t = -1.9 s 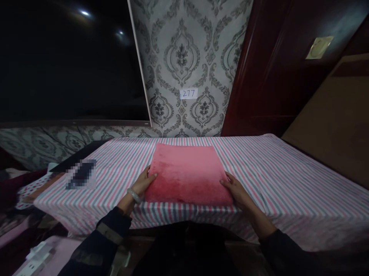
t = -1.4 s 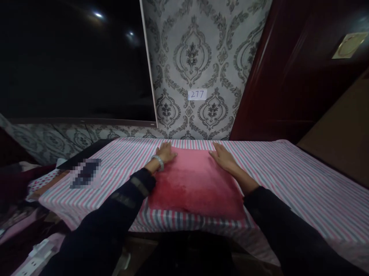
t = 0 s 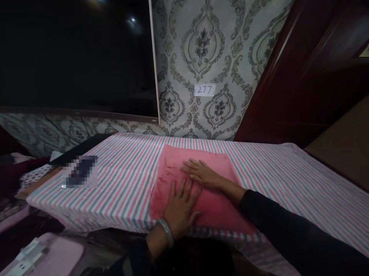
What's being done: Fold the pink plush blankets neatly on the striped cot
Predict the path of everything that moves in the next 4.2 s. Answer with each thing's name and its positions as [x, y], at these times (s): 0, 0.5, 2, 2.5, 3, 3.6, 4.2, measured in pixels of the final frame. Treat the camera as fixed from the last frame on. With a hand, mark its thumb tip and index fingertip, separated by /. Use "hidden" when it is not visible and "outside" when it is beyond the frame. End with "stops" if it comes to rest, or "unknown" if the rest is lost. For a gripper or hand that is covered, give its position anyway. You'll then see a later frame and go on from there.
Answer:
left hand: [200, 212]/[200, 189] [198, 213]/[201, 191] [181, 202]/[181, 184] [212, 213]/[212, 193] [227, 226]/[235, 206] [230, 231]/[235, 206] [186, 161]/[181, 151]
right hand: [190, 174]/[182, 166] [188, 157]/[186, 152] [168, 150]/[168, 143] [209, 178]/[202, 168] [209, 158]/[206, 152] [214, 159]/[211, 151] [193, 166]/[190, 157]

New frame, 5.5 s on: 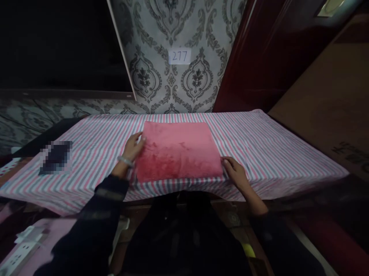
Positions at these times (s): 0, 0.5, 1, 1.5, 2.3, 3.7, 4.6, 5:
left hand: [147, 137]/[146, 135] [143, 169]/[143, 172] [162, 158]/[160, 146] [165, 160]/[161, 148] [153, 164]/[154, 155] [157, 168]/[157, 156] [164, 156]/[161, 146] [165, 155]/[161, 145]
right hand: [223, 159]/[219, 157] [219, 168]/[220, 169] [184, 158]/[183, 145] [198, 160]/[200, 149] [158, 173]/[155, 158] [164, 165]/[160, 154] [202, 150]/[202, 142] [195, 160]/[195, 147]

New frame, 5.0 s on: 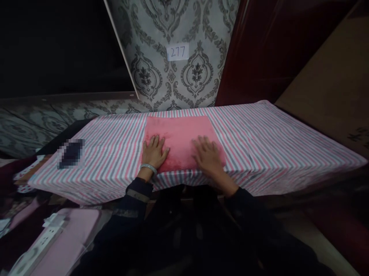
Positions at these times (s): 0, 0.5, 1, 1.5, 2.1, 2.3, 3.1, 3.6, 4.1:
left hand: [167, 148]/[163, 139] [159, 141]/[161, 136] [165, 129]/[161, 124] [165, 129]/[162, 124] [165, 130]/[162, 125] [163, 129]/[160, 124] [162, 130]/[159, 124] [162, 130]/[159, 125] [163, 126]/[158, 118]
right hand: [195, 152]/[196, 140] [209, 148]/[209, 139] [169, 135]/[167, 128] [200, 127]/[202, 123] [170, 131]/[170, 124] [170, 131]/[170, 124] [165, 127]/[162, 122] [189, 124]/[189, 121] [186, 136]/[186, 127]

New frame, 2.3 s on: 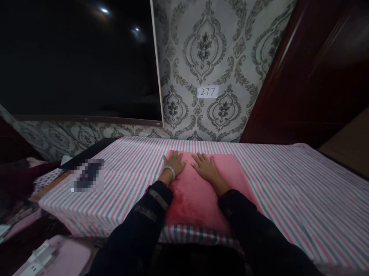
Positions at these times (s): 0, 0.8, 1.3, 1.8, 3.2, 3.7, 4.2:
folded pink plush blanket: [203, 187] [203, 187] [203, 187] [203, 187] [204, 184] [206, 174] [209, 169]
left hand: [185, 161]/[182, 154] [184, 161]/[180, 153] [184, 161]/[180, 154] [186, 158]/[181, 148] [176, 160]/[174, 162] [178, 150]/[177, 147] unknown
right hand: [192, 164]/[192, 155] [188, 159]/[184, 152] [214, 159]/[214, 154] [213, 176]/[212, 164] [233, 166]/[232, 170] [237, 156]/[236, 156] [249, 178]/[244, 172]

